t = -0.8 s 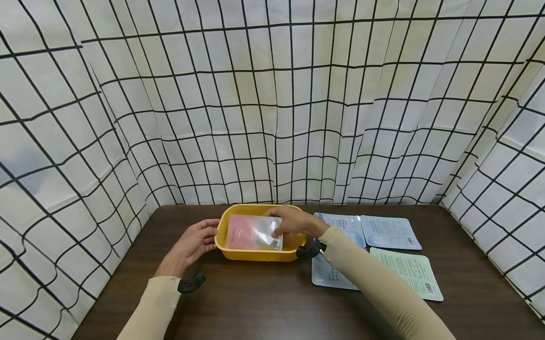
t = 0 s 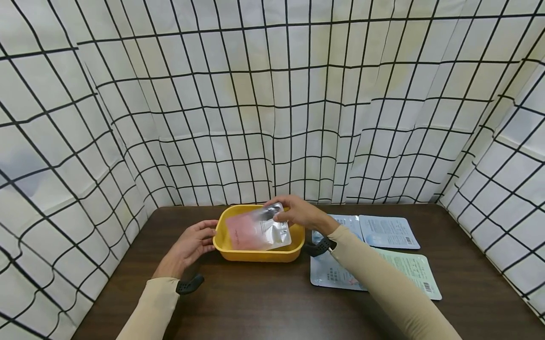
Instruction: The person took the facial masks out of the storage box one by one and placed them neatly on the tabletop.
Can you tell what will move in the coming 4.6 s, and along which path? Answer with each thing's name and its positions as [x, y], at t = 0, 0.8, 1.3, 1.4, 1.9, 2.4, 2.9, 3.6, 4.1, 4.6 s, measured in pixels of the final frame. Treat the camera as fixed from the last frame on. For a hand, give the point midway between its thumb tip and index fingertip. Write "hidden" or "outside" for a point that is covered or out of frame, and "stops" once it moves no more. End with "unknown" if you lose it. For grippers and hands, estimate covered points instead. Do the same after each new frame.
pink and silver facial mask packet: [258, 230] [280, 218] [306, 226] [312, 230] [343, 266] [369, 299] [378, 318] stops
right hand: [259, 213] [284, 201] [314, 209] [320, 213] [350, 247] [373, 277] [380, 292] [386, 296] [385, 293] [386, 281]

